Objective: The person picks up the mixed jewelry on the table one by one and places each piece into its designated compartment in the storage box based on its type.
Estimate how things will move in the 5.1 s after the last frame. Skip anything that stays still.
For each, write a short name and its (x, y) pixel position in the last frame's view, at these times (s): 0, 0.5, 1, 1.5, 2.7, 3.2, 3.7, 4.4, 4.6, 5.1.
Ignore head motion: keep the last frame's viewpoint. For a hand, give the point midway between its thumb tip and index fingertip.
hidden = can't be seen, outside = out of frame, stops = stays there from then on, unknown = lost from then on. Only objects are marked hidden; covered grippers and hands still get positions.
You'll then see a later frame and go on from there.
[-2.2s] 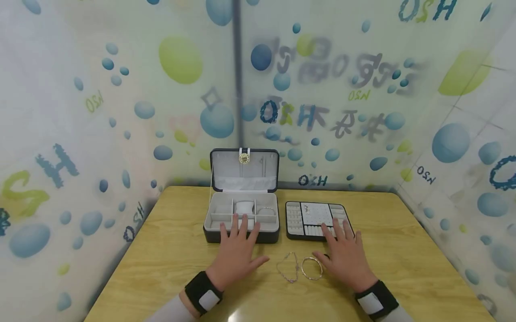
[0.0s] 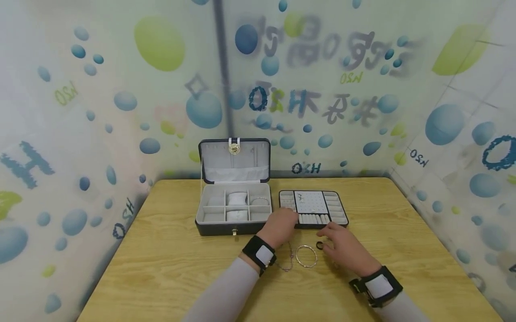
black ring: (319, 245) (319, 245) (320, 246) (323, 248) (325, 246) (321, 234) (317, 213) (318, 216) stops
right hand: (315, 241) (313, 243) (314, 247) (316, 251) (318, 250) (315, 237) (314, 216) (314, 218) stops

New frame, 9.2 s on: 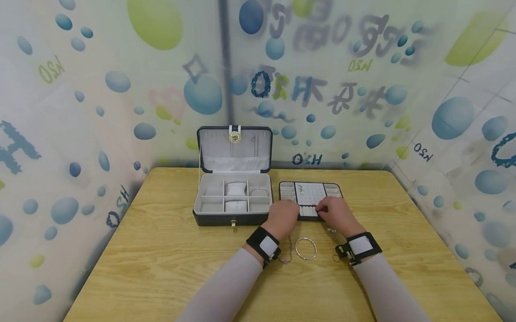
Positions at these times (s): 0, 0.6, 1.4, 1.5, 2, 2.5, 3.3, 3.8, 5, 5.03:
right hand: (313, 212) (313, 212) (313, 211) (313, 209) (319, 205) (318, 234) (331, 257) (330, 255) stops

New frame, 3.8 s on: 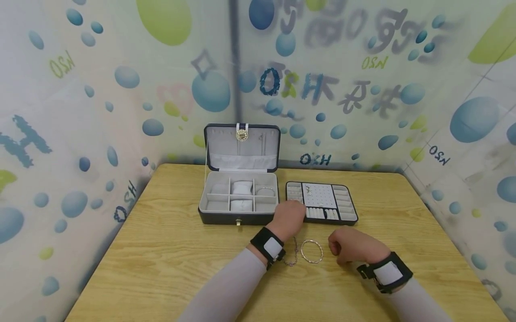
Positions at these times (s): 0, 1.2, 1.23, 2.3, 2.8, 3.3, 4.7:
right hand: (336, 259) (333, 259) (333, 259) (333, 257) (334, 255) (336, 250) (331, 214)

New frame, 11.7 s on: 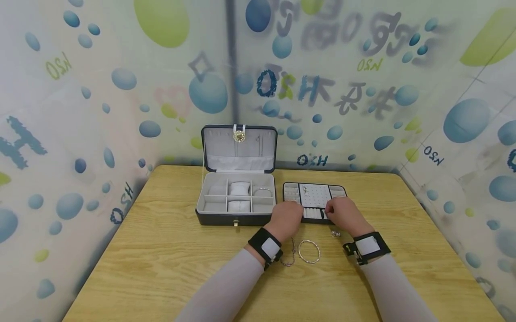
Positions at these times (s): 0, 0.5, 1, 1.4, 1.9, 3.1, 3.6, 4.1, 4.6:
right hand: (323, 215) (323, 214) (324, 215) (324, 215) (322, 214) (324, 222) (325, 228) (328, 232) (328, 232)

